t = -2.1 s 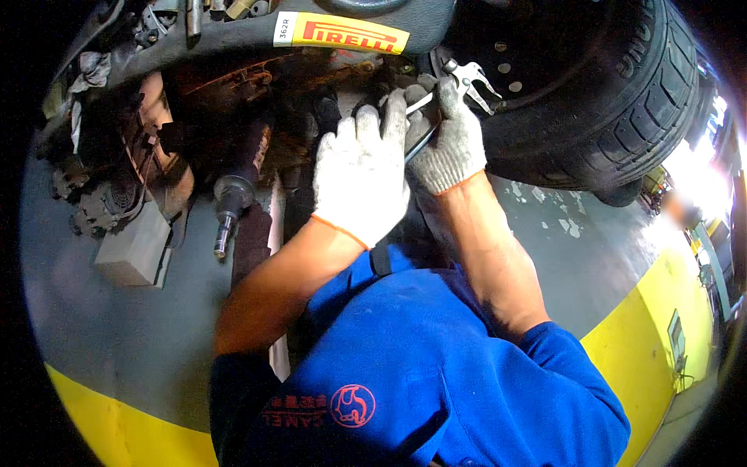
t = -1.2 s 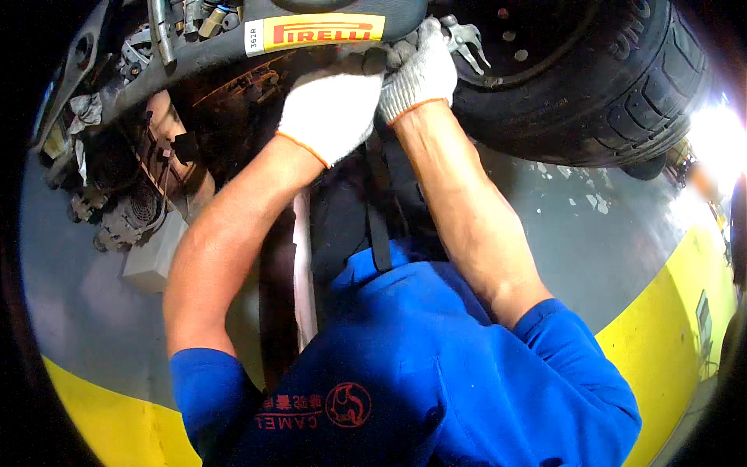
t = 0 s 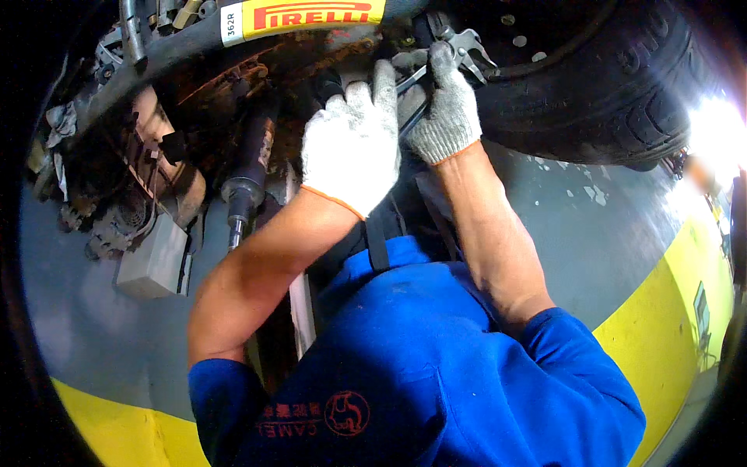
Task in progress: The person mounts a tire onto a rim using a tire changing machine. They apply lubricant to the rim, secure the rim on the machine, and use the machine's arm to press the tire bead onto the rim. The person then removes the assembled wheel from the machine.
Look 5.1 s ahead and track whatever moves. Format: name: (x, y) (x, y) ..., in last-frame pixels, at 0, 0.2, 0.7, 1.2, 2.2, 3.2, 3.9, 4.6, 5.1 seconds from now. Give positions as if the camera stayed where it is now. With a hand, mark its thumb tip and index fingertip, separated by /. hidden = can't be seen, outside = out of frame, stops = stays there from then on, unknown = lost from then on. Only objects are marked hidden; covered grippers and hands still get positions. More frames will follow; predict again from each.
left hand: (390, 136)/(381, 66) (381, 131)/(375, 75) (372, 121)/(374, 61) (355, 97)/(365, 42) (407, 183)/(405, 92) (106, 100)/(84, 92) unknown
right hand: (435, 47)/(417, 53) (445, 40)/(426, 58) (432, 31)/(419, 42) (426, 15)/(414, 12) (390, 61)/(403, 48) (509, 13)/outside (685, 107)/(696, 108) (676, 133)/(685, 133) (671, 126)/(686, 129)

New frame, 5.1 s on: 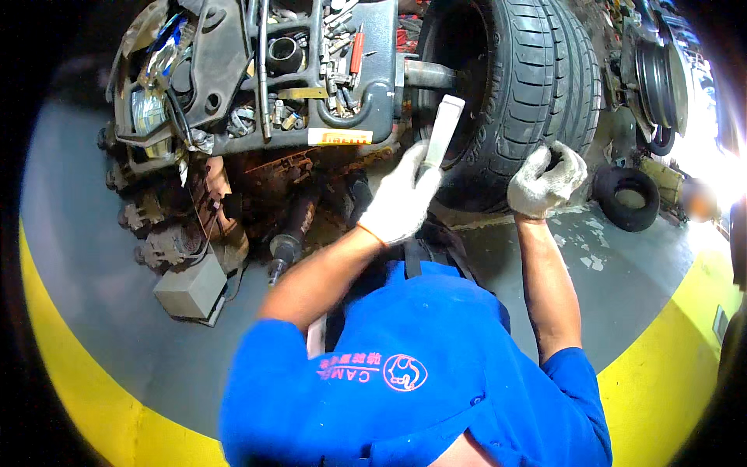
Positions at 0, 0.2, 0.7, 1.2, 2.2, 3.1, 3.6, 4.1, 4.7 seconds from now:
metal wheel weight pliers: (176, 113) (176, 113) (176, 113) (176, 113) (176, 113) (176, 113) (176, 113) (177, 110) (145, 103)
scraper with black and yellow handle: (435, 149) (424, 155) (428, 135) (431, 118) (422, 131) (409, 153) (395, 182) (233, 51) (233, 51)
left hand: (436, 172)/(426, 145) (433, 170)/(421, 159) (437, 150)/(431, 155) (433, 126)/(429, 132) (426, 139)/(416, 132) (413, 160)/(407, 165) (390, 206)/(377, 196) (212, 82)/(180, 87) (176, 108)/(176, 104)
right hand: (546, 148)/(555, 142) (544, 151)/(554, 148) (584, 113)/(603, 113) (594, 60)/(601, 59) (568, 188)/(585, 175) (564, 123)/(589, 109) (539, 116)/(564, 99) (521, 111)/(557, 93) (515, 128)/(552, 110)

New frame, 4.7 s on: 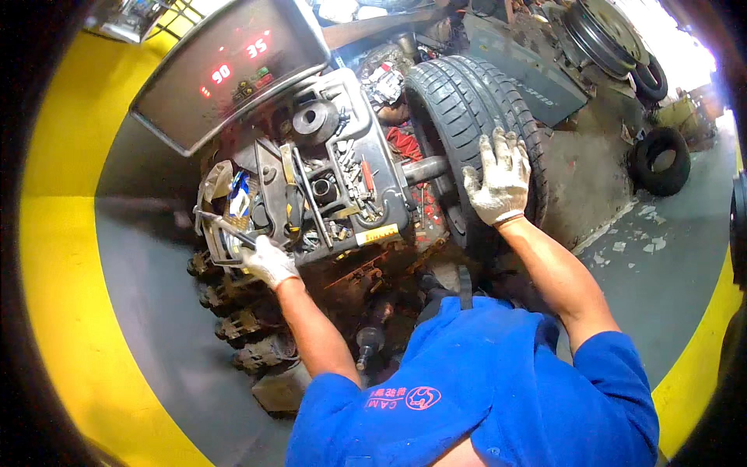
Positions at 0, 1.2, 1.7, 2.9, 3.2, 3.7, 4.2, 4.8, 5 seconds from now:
metal wheel weight pliers: (237, 233) (597, 195) (555, 198) (557, 192) (554, 189) (567, 213) (583, 235) (567, 245) (567, 254)
steel wheel with fitted black tire: (476, 154) (503, 156) (497, 163) (510, 153) (508, 150) (494, 157) (457, 163) (455, 161) (483, 140)
left hand: (260, 237)/(258, 235) (501, 230)/(486, 194) (485, 122)/(454, 103) (502, 179)/(486, 148) (505, 202)/(493, 172) (470, 108)/(449, 88) (511, 214)/(504, 187) (463, 214)/(463, 204) (482, 186)/(489, 191)
right hand: (472, 168)/(486, 138) (591, 188)/(587, 192) (553, 205)/(547, 202) (555, 196)/(551, 196) (552, 194)/(548, 194) (564, 216)/(562, 218) (571, 229)/(580, 221) (549, 237)/(556, 224) (546, 250)/(548, 240)

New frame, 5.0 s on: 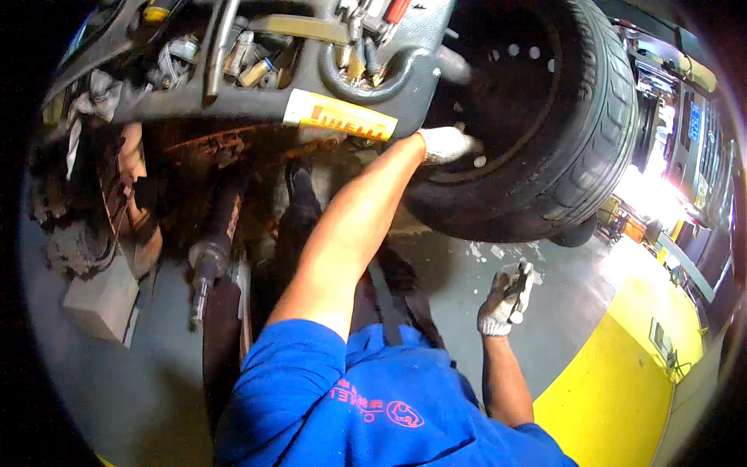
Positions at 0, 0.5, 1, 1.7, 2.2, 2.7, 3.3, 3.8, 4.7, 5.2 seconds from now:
metal wheel weight pliers: (518, 288) (624, 203) (625, 197) (603, 125) (601, 128) (521, 233) outside (173, 26) stops
scraper with black and yellow handle: (163, 7) (163, 7) (163, 7) (163, 7) (163, 7) (163, 7) (163, 7) outside (416, 159) (436, 149)
steel wheel with fitted black tire: (519, 107) (519, 117) (518, 109) (501, 104) (508, 107) (498, 102) (518, 113) (512, 103) (514, 119) (519, 122)
left hand: (474, 146)/(469, 154) (449, 173)/(462, 164) (521, 140)/(540, 138) (512, 99)/(522, 121) (519, 104)/(529, 126) (486, 124)/(488, 138) (355, 60)/(316, 3) outside (416, 171)/(411, 162) (440, 165)/(431, 167)
right hand: (505, 274)/(513, 265) (606, 179)/(612, 171) (613, 176)/(627, 165) (597, 129)/(603, 138) (593, 134)/(601, 136) (523, 224)/(527, 238) (606, 193)/(609, 180) (585, 184)/(607, 178) (602, 181)/(617, 167) (551, 211)/(597, 198)

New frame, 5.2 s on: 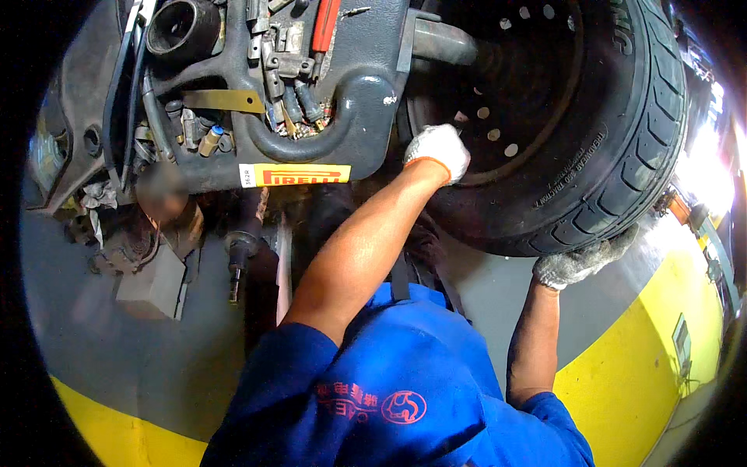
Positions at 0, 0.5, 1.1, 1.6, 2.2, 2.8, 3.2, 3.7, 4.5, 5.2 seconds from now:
scraper with black and yellow handle: (453, 126) (450, 121) (427, 97) (399, 106) (367, 118) (194, 208) hidden hidden hidden hidden
steel wheel with fitted black tire: (543, 105) (529, 100) (544, 96) (534, 85) (513, 63) (524, 96) stops
left hand: (455, 147)/(448, 146) (458, 160)/(456, 122) (432, 111)/(427, 95) (402, 75)/(397, 75) (385, 126)/(378, 124) (218, 252)/(191, 228) unknown
right hand: (564, 227)/(621, 224) (583, 212)/(630, 199) (644, 186)/(664, 169) unknown

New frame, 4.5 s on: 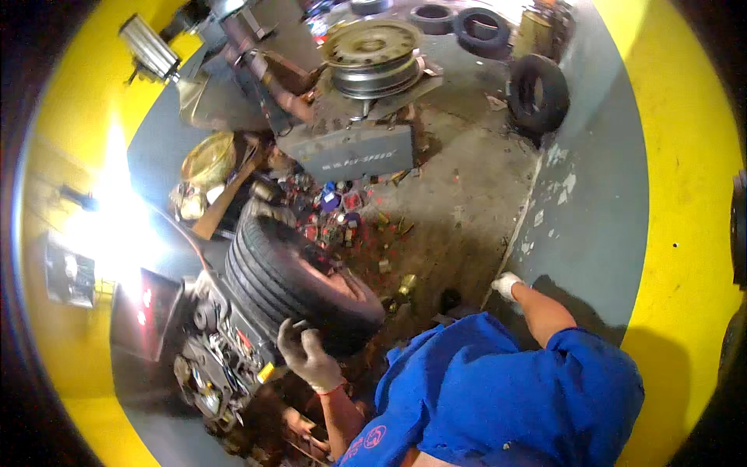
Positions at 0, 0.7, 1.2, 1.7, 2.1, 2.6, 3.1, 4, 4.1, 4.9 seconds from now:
new black tire with blue-green label: (482, 30) (482, 30) (482, 30) (482, 30) (482, 30) (482, 30) (480, 35) outside outside outside
left hand: (309, 331)/(293, 318) (434, 132)/(426, 125) (460, 44)/(456, 43) (475, 17)/(471, 18) outside/(447, 2) (425, 24)/(425, 29) (498, 14)/(503, 16) (446, 11)/(445, 13) outside outside
right hand: (494, 286)/(500, 283) (527, 250)/(528, 257) (533, 166)/(535, 170) (523, 92)/(525, 98) (504, 49)/(507, 55) (485, 36)/(488, 40) (468, 37)/(466, 37) outside outside outside

